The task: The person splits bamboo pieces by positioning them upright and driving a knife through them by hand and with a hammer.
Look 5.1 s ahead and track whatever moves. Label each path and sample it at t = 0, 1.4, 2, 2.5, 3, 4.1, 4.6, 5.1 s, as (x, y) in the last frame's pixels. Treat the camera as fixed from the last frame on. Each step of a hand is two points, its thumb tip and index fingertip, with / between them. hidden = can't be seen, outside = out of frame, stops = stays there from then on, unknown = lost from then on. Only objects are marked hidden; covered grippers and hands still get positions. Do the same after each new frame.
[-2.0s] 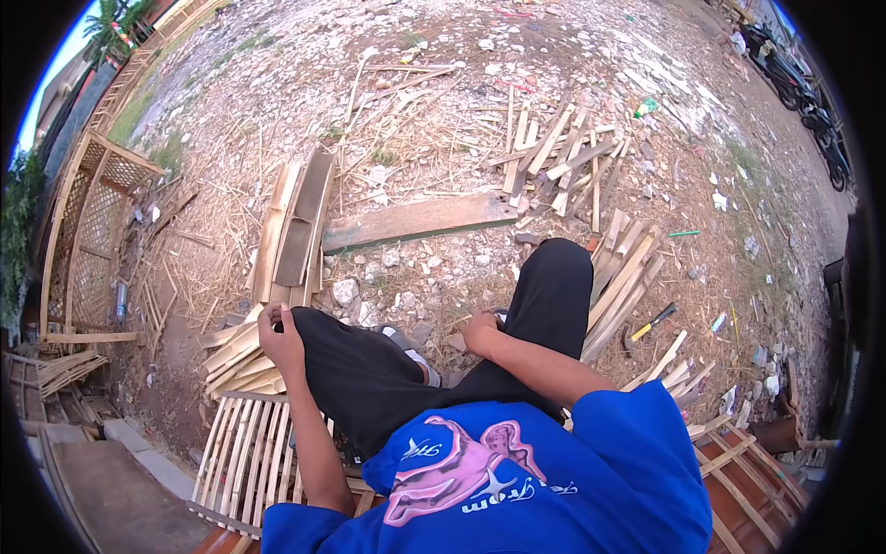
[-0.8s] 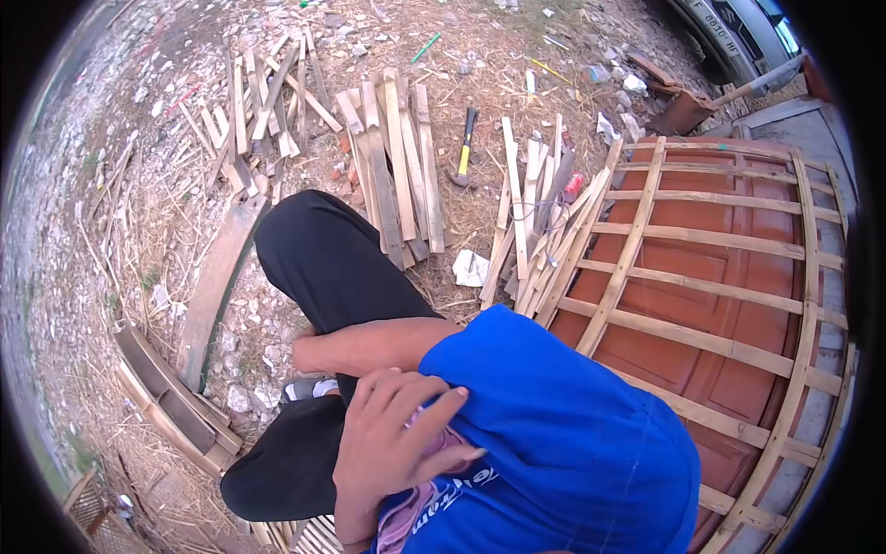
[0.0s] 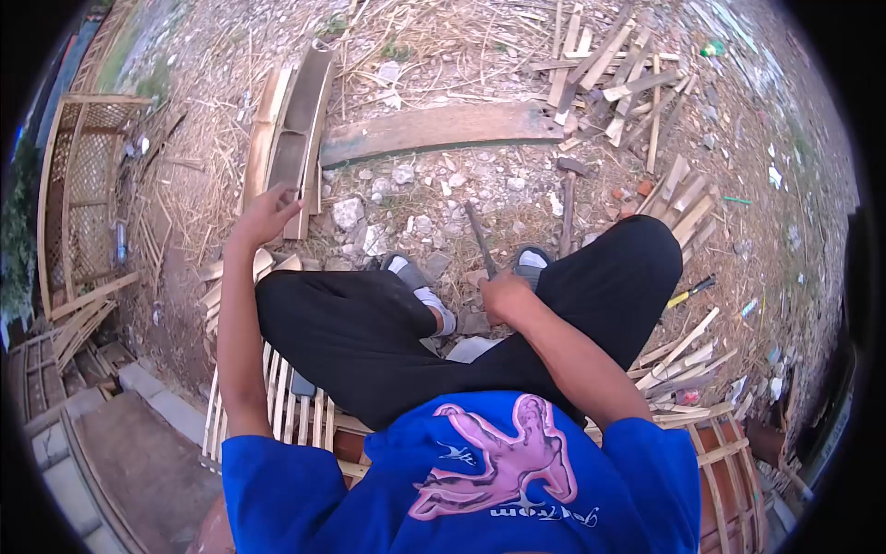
machete with black handle: (480, 242) hidden (429, 152) (511, 227) (523, 219) (558, 206) (538, 215) (534, 214)
half-round bamboo piece: (298, 127) (290, 111) (248, 108) (256, 121) (402, 80) (607, 190) (561, 192) (560, 175)
left hand: (300, 202)/(293, 190) (247, 155)/(237, 151) (180, 112)/(170, 117) (168, 65)/(154, 69) (382, 18)/outside (639, 183)/(628, 127) (552, 214)/(593, 180) (567, 179)/(584, 175)
right hand: (499, 318)/(491, 289) (471, 221)/(460, 216) (483, 242)/(446, 186) (525, 282)/(518, 233) (547, 266)/(545, 243) (566, 240)/(579, 211) (542, 241)/(538, 223) (531, 250)/(527, 240)

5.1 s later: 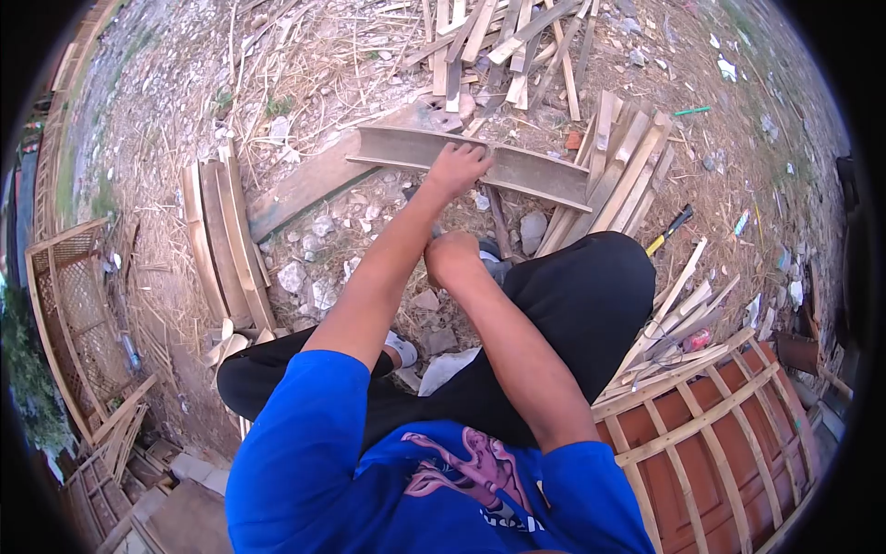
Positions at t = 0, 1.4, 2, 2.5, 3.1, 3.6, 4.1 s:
machete with black handle: (435, 233) (410, 220) (410, 219) (411, 226) (399, 244) (276, 210) (182, 236)
half-round bamboo piece: (473, 163) (294, 111) (253, 141) (225, 186) (212, 201) (216, 204) (223, 212)
left hand: (470, 172)/(488, 160) (317, 149)/(278, 123) (268, 157)/(222, 144) (185, 221)/(175, 176) (125, 188)/(142, 176) (135, 199)/(152, 174) (138, 206)/(151, 184)
right hand: (442, 274)/(439, 261) (436, 272)/(435, 248) (437, 269)/(436, 251) (443, 272)/(439, 250) (437, 277)/(424, 210) (325, 350)/(337, 285) (260, 320)/(243, 272)

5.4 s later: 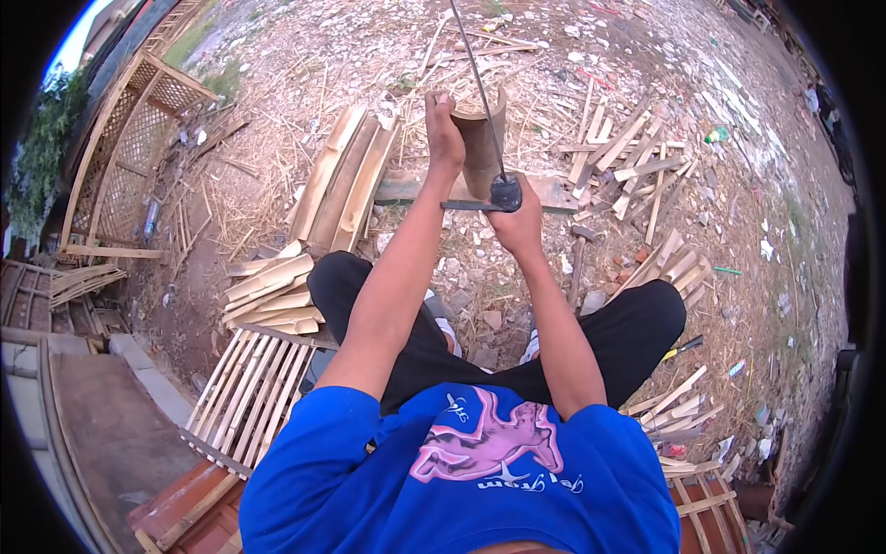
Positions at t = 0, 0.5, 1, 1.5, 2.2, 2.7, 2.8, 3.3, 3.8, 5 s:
machete with black handle: (487, 118) (506, 114) (523, 107) (503, 121) (501, 102) (500, 103) (497, 101) (486, 105) (519, 78) (503, 98)
half-round bamboo piece: (479, 145) (493, 142) (507, 140) (478, 137) (494, 133) (492, 134) (492, 134) (487, 143) (490, 90) (491, 128)
left hand: (439, 98)/(450, 102) (462, 88)/(462, 81) (480, 87)/(486, 97) (440, 80)/(451, 89) (459, 84)/(468, 93) (459, 85)/(468, 93) (457, 86)/(466, 95) (432, 95)/(456, 110) (403, 5)/(460, 36) (432, 76)/(469, 86)
right hand: (485, 202)/(499, 190) (491, 202)/(505, 181) (498, 179)/(510, 163) (480, 214)/(485, 216) (493, 188)/(503, 174) (495, 186)/(503, 173) (494, 185)/(502, 172) (485, 193)/(496, 179) (500, 146)/(512, 138) (492, 180)/(502, 169)

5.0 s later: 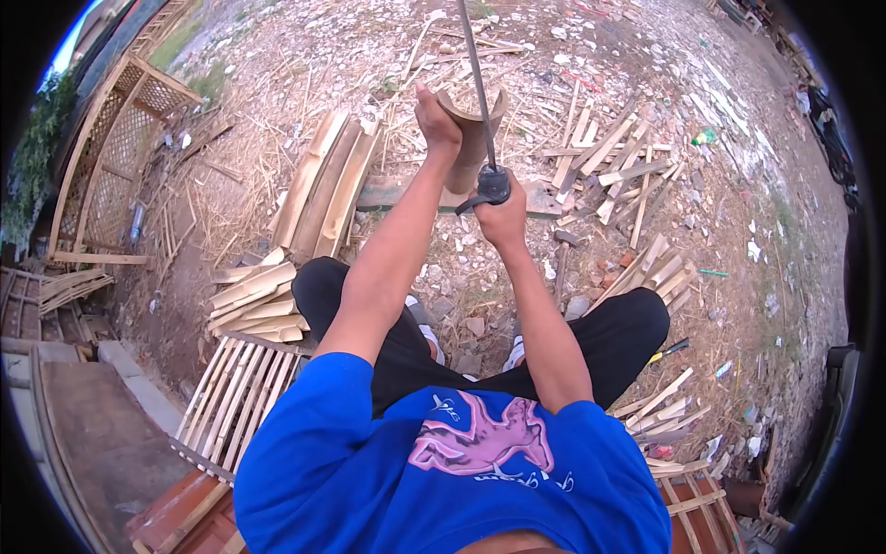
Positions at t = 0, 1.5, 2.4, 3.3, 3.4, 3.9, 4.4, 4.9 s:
machete with black handle: (483, 108) (496, 133) (450, 152) (419, 124) (425, 122) (465, 123) (486, 139) (489, 155)
wooden-handled sledge hammer: (562, 260) (562, 260) (562, 260) (562, 260) (562, 260) (618, 236) (551, 250) (518, 235)
half-round bamboo piece: (471, 138) (474, 156) (470, 178) (469, 156) (472, 160) (483, 172) (492, 179) (496, 181)
left hand: (410, 85)/(448, 95) (481, 121)/(466, 112) (428, 210)/(428, 202) (409, 184)/(400, 194) (415, 186)/(405, 196) (450, 187)/(426, 183) (466, 204)/(441, 196) (475, 201)/(451, 193)
right hand: (471, 193)/(481, 181) (491, 189)/(503, 178) (394, 242)/(437, 214) (566, 317)/(572, 313) (568, 314)/(574, 311) (613, 247)/(609, 251) (561, 246)/(579, 227) (575, 226)/(593, 215)

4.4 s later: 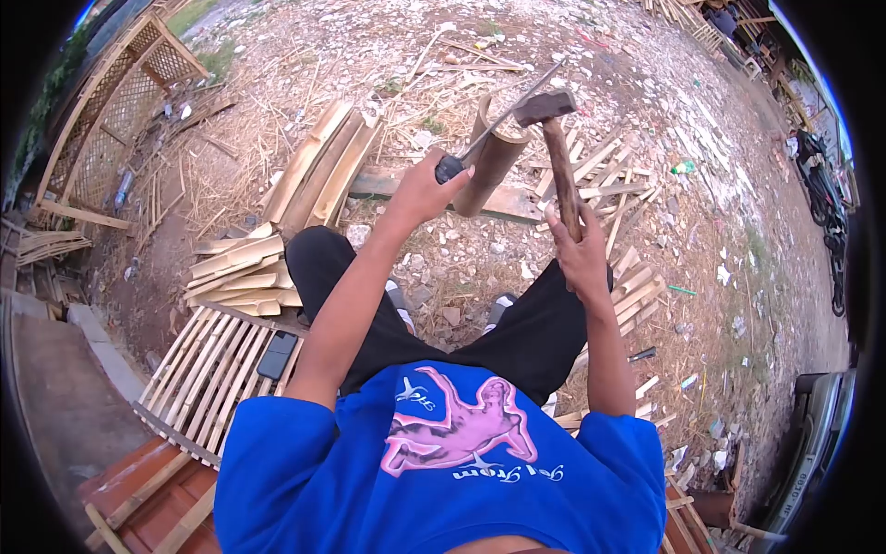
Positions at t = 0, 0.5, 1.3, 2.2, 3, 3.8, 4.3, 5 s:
machete with black handle: (493, 126) (493, 139) (480, 139) (459, 154) (463, 151) (452, 157) (456, 160) (462, 193)
wooden-handled sledge hammer: (558, 155) (538, 150) (600, 93) (534, 127) (582, 82) (559, 99) (591, 80) (547, 150)
half-round bamboo piece: (493, 159) (498, 162) (491, 160) (480, 166) (478, 164) (475, 164) (479, 165) (491, 178)
left hand: (470, 176)/(447, 170) (477, 175)/(456, 169) (468, 173)/(445, 170) (445, 175)/(427, 172) (447, 180)/(427, 181) (441, 183)/(423, 183) (445, 185)/(425, 187) (462, 208)/(446, 201)
right hand: (549, 215)/(563, 206) (560, 204)/(575, 197) (608, 134)/(619, 141) (552, 168)/(567, 168) (593, 98)/(596, 104) (554, 149)/(561, 147) (584, 121)/(580, 126) (552, 190)/(561, 190)

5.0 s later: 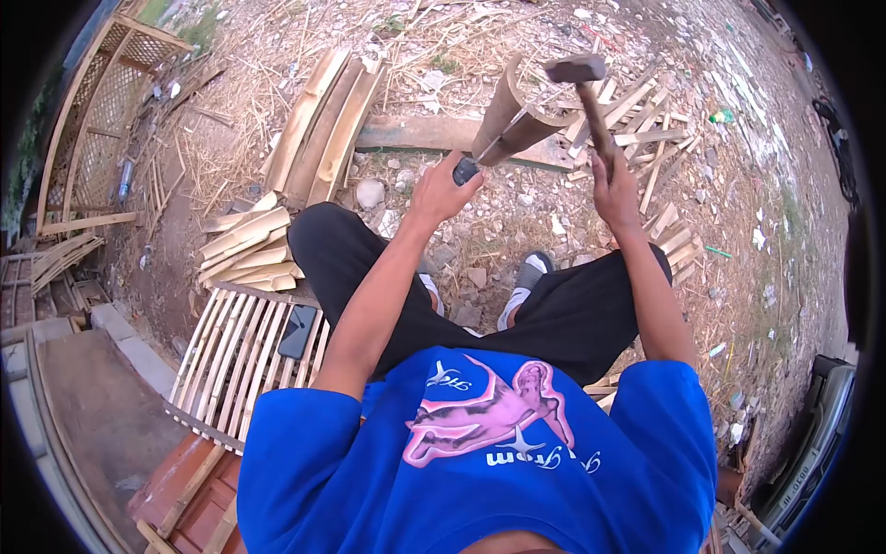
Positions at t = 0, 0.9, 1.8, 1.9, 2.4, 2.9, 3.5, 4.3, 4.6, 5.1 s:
machete with black handle: (482, 155) (494, 155) (541, 181) (533, 192) (524, 168) (533, 163) (521, 175) (504, 186) (502, 197) (505, 202)
wooden-handled sledge hammer: (591, 111) (611, 170) (572, 240) (572, 240) (572, 240) (572, 240) (572, 240) (572, 240) (572, 240) hidden
half-round bamboo piece: (515, 125) (524, 116) (575, 131) (587, 141) (569, 209) (569, 209) (569, 209) (569, 209) (569, 209) (551, 199)
narrow split bamboo strip: hidden hidden hidden hidden (527, 147) (490, 119) (329, 167) (241, 260) (246, 265) (246, 265)
left hand: (484, 176)/(464, 165) (503, 170)/(481, 170) (584, 146)/(569, 97) (617, 173)/(627, 119) (599, 142)/(596, 114) (511, 45)/(508, 15) (259, 175)/(259, 163) (256, 272)/(254, 280) (273, 188)/(263, 182) (584, 265)/(631, 228)
right hand: (595, 156)/(605, 154) (618, 210)/(632, 205) (510, 196)/(526, 192) (508, 201)/(523, 196) (506, 204)/(527, 187) (509, 217)/(526, 204) (504, 216)/(513, 209) (493, 225)/(500, 219) (491, 233)/(498, 225) (492, 239)/(521, 229)

